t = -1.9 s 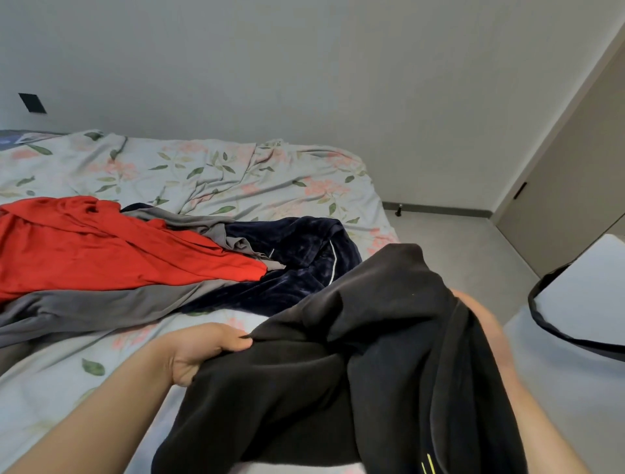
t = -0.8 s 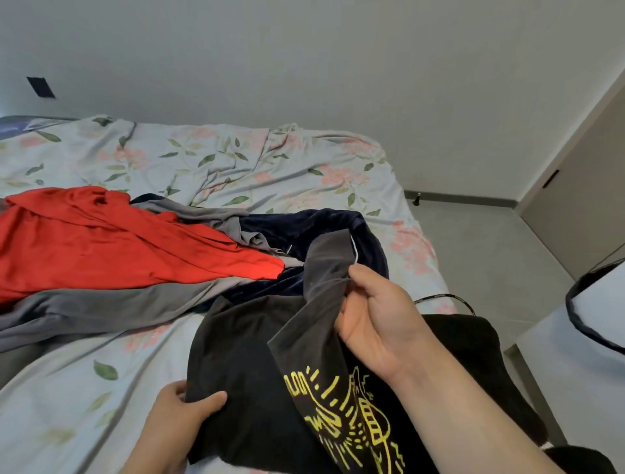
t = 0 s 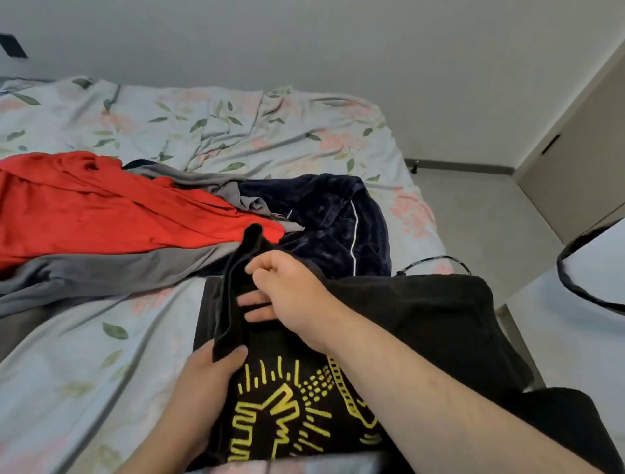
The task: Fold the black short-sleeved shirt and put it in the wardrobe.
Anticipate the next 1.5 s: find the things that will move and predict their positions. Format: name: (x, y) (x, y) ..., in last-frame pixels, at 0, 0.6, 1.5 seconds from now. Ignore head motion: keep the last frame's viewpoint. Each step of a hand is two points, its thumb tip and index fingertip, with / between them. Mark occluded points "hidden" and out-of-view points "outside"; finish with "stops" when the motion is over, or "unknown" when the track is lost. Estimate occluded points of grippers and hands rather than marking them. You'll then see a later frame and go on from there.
black garment with yellow print: (337, 391) (368, 364) (469, 362)
left hand: (256, 352)/(258, 353) (265, 350)/(276, 352) (493, 300)/(501, 303)
right hand: (257, 272)/(243, 272) (236, 405)/(268, 366) (502, 365)/(483, 343)

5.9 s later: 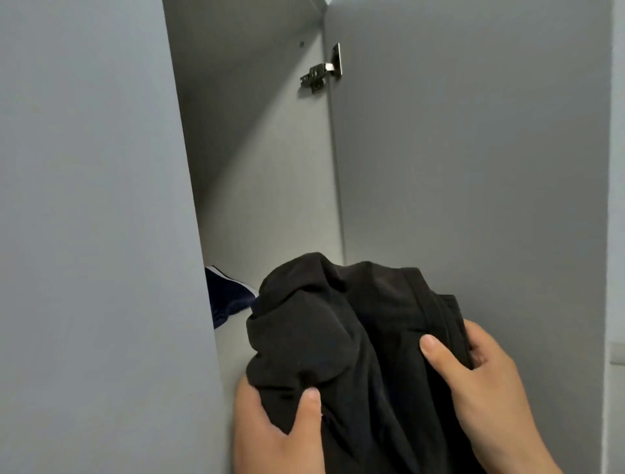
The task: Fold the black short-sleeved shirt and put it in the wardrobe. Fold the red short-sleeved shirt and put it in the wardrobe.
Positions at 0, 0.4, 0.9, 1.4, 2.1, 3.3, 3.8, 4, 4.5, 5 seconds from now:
black garment with yellow print: (356, 357) (321, 258) (278, 287) (217, 225) (193, 278) (234, 274) (234, 274) (234, 274) hidden hidden
left hand: (322, 383)/(280, 346) (261, 276)/(244, 274) (216, 292)/(199, 298) (156, 217)/(142, 221) (188, 285)/(158, 281) (289, 291)/(268, 283) unknown
right hand: (418, 342)/(420, 324) (348, 242)/(348, 235) (289, 256)/(287, 253) (239, 198)/(234, 195) (196, 269)/(193, 266) (306, 283)/(299, 257) (288, 306)/(275, 274) unknown

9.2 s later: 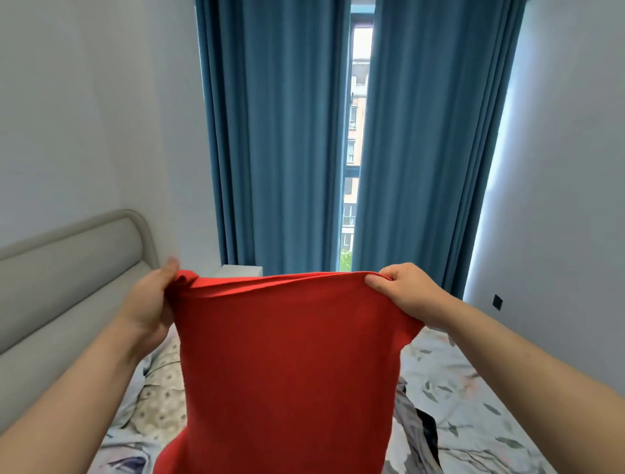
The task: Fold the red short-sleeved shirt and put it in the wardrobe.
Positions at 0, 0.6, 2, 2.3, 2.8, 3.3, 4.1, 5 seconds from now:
red short-sleeved polo shirt: (288, 381) (317, 362) (253, 366) (255, 443) outside outside outside outside
left hand: (179, 260)/(188, 272) (216, 310)/(221, 296) (188, 379)/(198, 368) outside outside outside (292, 470)/(291, 450) (312, 461)/(305, 441)
right hand: (364, 275)/(383, 296) (386, 265)/(401, 282) (317, 353)/(319, 358) (316, 464)/(329, 471) outside outside outside (334, 464)/(337, 468)

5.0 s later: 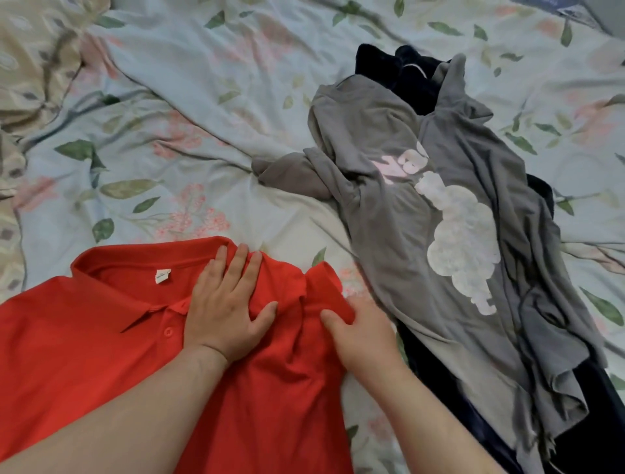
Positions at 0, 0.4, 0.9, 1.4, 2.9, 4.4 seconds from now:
red short-sleeved polo shirt: (156, 376) (178, 379) (191, 386) (187, 382) outside (95, 436)
left hand: (274, 303)/(254, 259) (274, 302)/(251, 256) (272, 301)/(251, 257) (272, 300)/(253, 256) (50, 466)/outside outside
right hand: (326, 306)/(331, 308) (350, 346)/(348, 346) (355, 316)/(347, 307) (357, 354)/(353, 335) (51, 440)/(44, 364) (82, 421)/(98, 357)

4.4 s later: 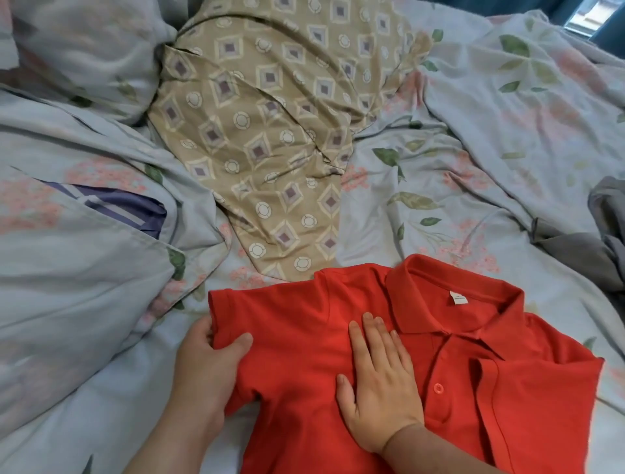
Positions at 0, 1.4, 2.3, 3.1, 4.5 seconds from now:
red short-sleeved polo shirt: (410, 410) outside outside outside outside
left hand: (252, 336)/(241, 319) (365, 378)/(366, 378) outside outside outside
right hand: (341, 378)/(353, 328) (560, 466)/(539, 429) outside outside outside

